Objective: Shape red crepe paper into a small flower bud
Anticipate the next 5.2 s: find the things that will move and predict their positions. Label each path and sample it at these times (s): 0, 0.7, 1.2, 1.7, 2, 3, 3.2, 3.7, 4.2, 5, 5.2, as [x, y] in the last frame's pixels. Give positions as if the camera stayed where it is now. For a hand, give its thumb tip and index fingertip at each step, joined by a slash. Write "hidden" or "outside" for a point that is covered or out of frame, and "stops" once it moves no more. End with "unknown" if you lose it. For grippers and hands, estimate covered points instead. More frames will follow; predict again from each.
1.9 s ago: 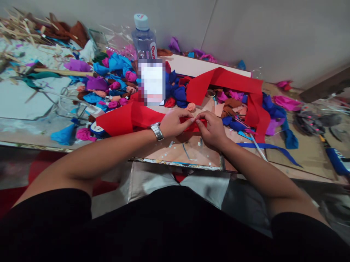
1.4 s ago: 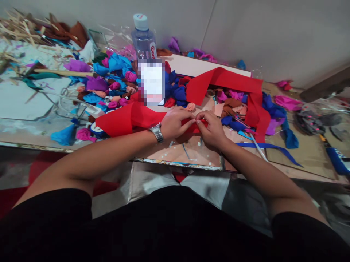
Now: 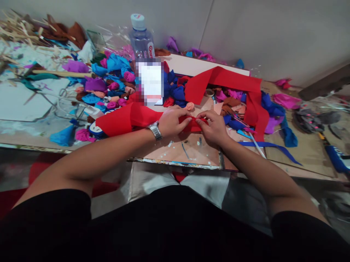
left hand: [191, 119]/[191, 118] [191, 119]/[192, 121] [187, 121]/[189, 125] [188, 123]/[189, 125] [192, 119]/[189, 124] [194, 119]/[192, 120] [195, 120]/[193, 120] [192, 119]/[191, 120] [191, 119]/[191, 120] stops

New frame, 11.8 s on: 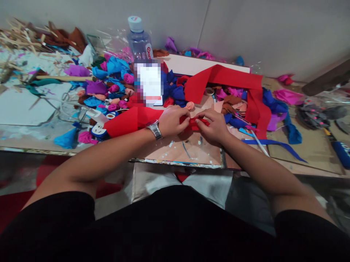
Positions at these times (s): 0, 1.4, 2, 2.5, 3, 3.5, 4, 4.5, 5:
left hand: [189, 120]/[188, 120] [183, 109]/[182, 113] [183, 111]/[182, 114] [183, 112]/[182, 115] [184, 111]/[184, 114] [184, 111]/[184, 114] [185, 112]/[185, 114] [187, 114]/[187, 116] [188, 114]/[187, 117]
right hand: [196, 121]/[195, 120] [202, 123]/[197, 129] [208, 114]/[200, 127] [201, 117]/[199, 113] [203, 110]/[202, 108] [204, 108]/[204, 111] [202, 112]/[201, 112] [200, 113]/[200, 115] [198, 121]/[198, 112]

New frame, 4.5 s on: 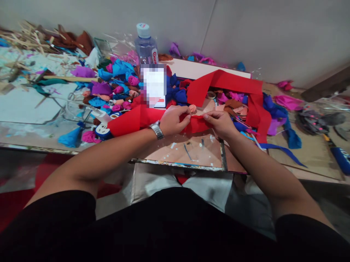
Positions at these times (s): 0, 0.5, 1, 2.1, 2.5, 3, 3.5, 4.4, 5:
left hand: [190, 116]/[189, 118] [190, 117]/[189, 119] [193, 124]/[191, 123] [196, 126]/[193, 128] [194, 126]/[191, 126] [193, 130]/[193, 128] [195, 126]/[193, 128] [196, 125]/[193, 128] [191, 123]/[192, 123]
right hand: [202, 116]/[202, 117] [200, 124]/[200, 115] [199, 121]/[197, 119] [199, 125]/[197, 126] [200, 123]/[199, 122] [198, 126]/[197, 126] [198, 127]/[198, 126] [198, 125]/[199, 125] [201, 118]/[202, 118]

